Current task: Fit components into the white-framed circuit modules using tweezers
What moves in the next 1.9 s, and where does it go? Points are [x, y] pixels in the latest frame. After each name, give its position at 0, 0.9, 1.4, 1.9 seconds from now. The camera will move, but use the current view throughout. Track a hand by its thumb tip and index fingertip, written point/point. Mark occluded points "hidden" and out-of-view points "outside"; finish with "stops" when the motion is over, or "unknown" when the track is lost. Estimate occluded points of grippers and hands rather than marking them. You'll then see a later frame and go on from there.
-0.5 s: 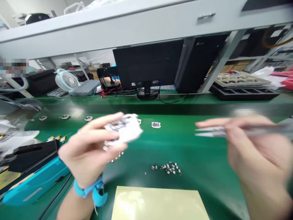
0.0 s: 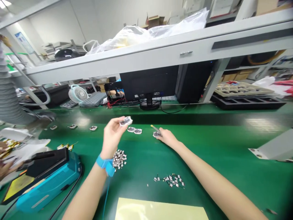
metal tweezers: [156, 130] [208, 151] [273, 156] [249, 185]
white-framed circuit module: [126, 122] [127, 130] stops
white-framed circuit module: [157, 134] [207, 161] [230, 172] hidden
white-framed circuit module: [131, 130] [136, 131] [162, 138] [174, 163]
left hand: [130, 126]/[127, 121] [140, 132]/[139, 128] [165, 142]/[161, 119] [185, 182]/[183, 149]
right hand: [157, 136]/[159, 133] [209, 163]/[210, 159] [250, 153]/[230, 161] [199, 175]/[203, 179]

